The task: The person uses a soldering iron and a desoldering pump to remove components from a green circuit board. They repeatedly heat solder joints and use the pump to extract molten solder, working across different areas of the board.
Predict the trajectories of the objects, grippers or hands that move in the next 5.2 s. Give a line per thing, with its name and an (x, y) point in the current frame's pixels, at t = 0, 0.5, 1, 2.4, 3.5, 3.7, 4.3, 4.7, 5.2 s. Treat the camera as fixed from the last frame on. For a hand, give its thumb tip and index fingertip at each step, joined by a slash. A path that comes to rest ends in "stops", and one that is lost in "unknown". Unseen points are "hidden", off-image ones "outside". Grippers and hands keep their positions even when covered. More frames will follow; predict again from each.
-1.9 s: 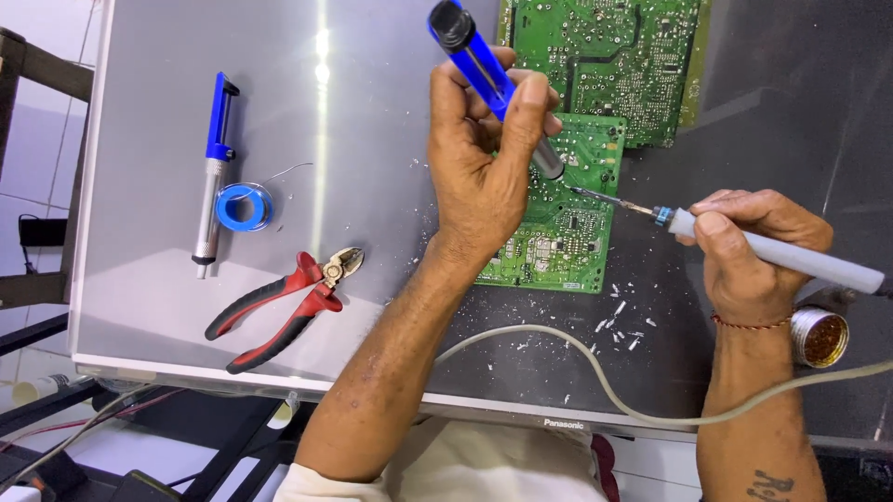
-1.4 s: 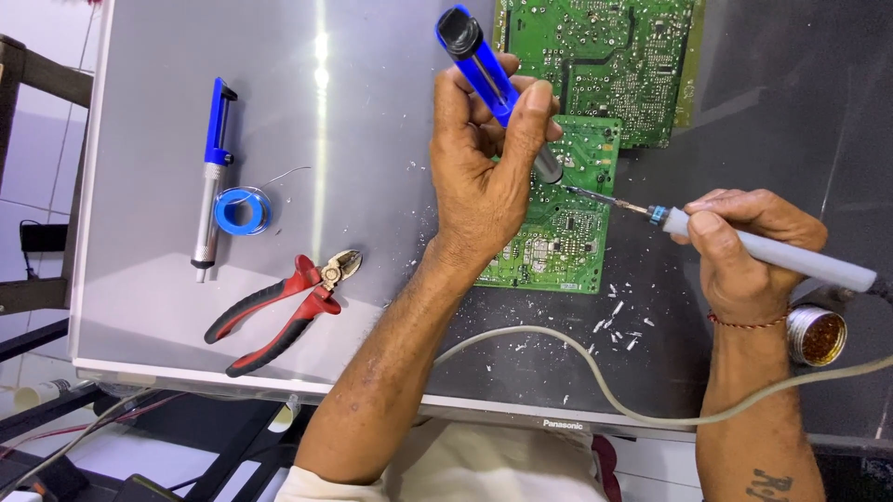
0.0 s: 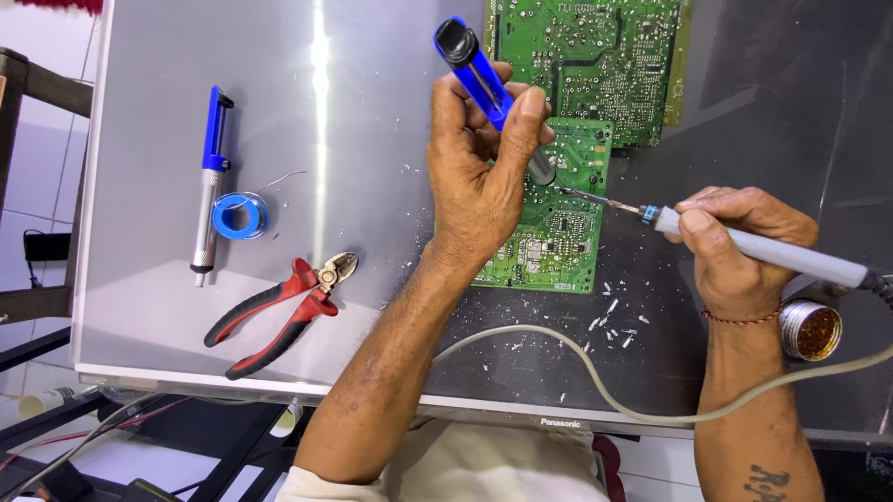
blue and silver desoldering pump: (501, 112) (504, 113) (517, 119) (411, 119) (499, 112) (505, 117) (519, 122) (526, 126) (496, 117)
grey soldering iron: (724, 237) (724, 236) (726, 237) (733, 238) (729, 237) (731, 237) (731, 237) (730, 237) (760, 239)
left hand: (531, 103)/(507, 81) (534, 106)/(511, 80) (550, 113)/(525, 88) (381, 81)/(416, 47) (526, 104)/(506, 79) (534, 108)/(514, 85) (554, 119)/(528, 90) (561, 125)/(537, 97) (508, 101)/(499, 81)
right hand: (690, 211)/(692, 210) (689, 211)/(694, 210) (691, 212)/(693, 211) (701, 214)/(705, 209) (696, 216)/(700, 212) (697, 217)/(703, 212) (696, 216)/(701, 209) (695, 215)/(699, 209) (736, 217)/(738, 213)

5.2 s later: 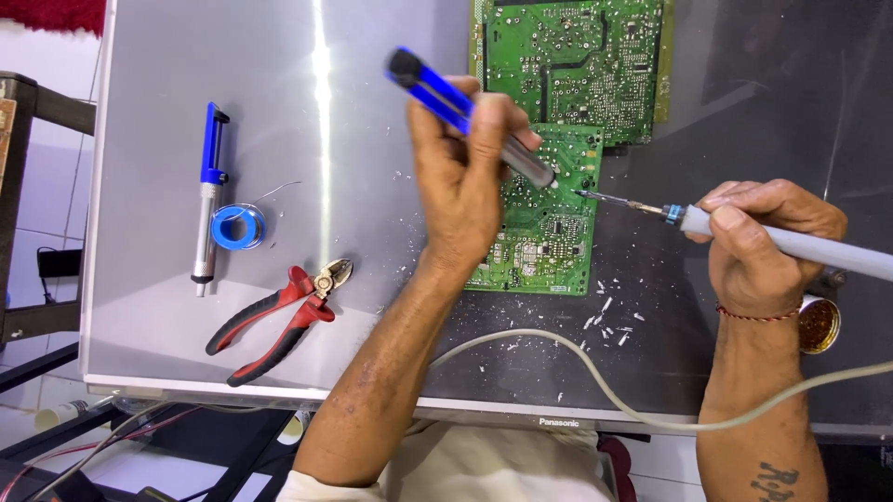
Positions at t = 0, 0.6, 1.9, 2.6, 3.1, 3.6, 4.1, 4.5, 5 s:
blue and silver desoldering pump: (474, 123) (466, 121) (464, 116) (464, 147) (469, 118) (498, 128) (512, 137) (513, 138) (423, 113)
grey soldering iron: (746, 233) (729, 232) stops
left hand: (484, 107)/(476, 88) (483, 104)/(471, 88) (485, 103)/(465, 78) (444, 112)/(473, 79) (488, 113)/(463, 86) (527, 127)/(497, 96) (545, 136)/(517, 105) (539, 134)/(521, 109) (414, 90)/(404, 78)
right hand: (722, 211)/(723, 207) (696, 209)/(701, 210) (689, 208)/(691, 205) (685, 209)/(688, 207) (683, 208)/(687, 207) (686, 208)/(689, 206) (685, 209)/(686, 205) (690, 209)/(696, 206) (692, 206)/(693, 199)

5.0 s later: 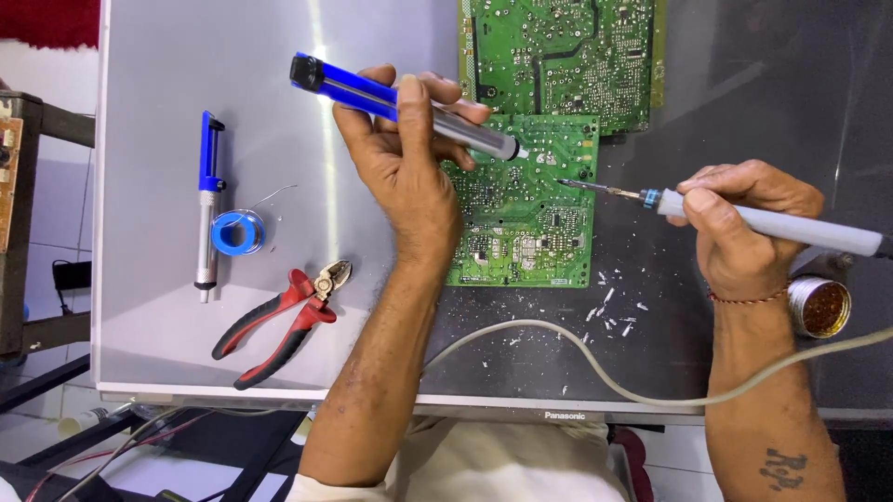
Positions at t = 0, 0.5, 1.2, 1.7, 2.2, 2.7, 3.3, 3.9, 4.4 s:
blue and silver desoldering pump: (413, 112) (445, 115) (452, 118) (455, 118) (455, 117) (457, 118) (448, 116) (476, 163) (436, 115)
left hand: (402, 88)/(393, 77) (458, 96)/(440, 81) (466, 102)/(451, 88) (473, 103)/(454, 87) (473, 103)/(455, 86) (476, 103)/(458, 86) (446, 98)/(435, 73) (454, 128)/(515, 105) (457, 105)/(441, 79)

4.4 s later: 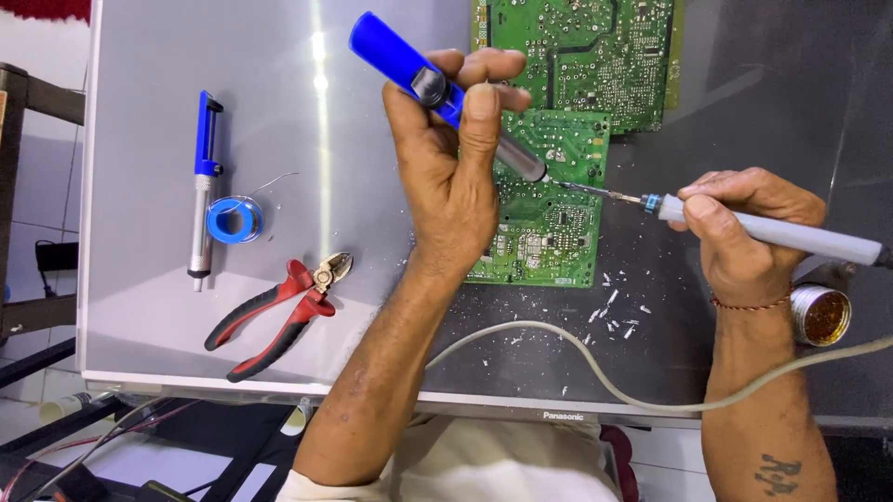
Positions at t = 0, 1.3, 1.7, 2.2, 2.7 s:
blue and silver desoldering pump: (453, 106) (503, 125) (505, 126) (426, 109) (442, 109)
grey soldering iron: (726, 222) (727, 221) (728, 221) (743, 216) (724, 217)
left hand: (477, 96)/(460, 68) (534, 120)/(513, 87) (537, 121)/(515, 89) (427, 88)/(419, 68) (454, 88)/(440, 73)
right hand: (692, 199)/(693, 193) (691, 196)/(691, 191) (690, 196)/(692, 191) (712, 193)/(714, 188) (695, 197)/(698, 190)

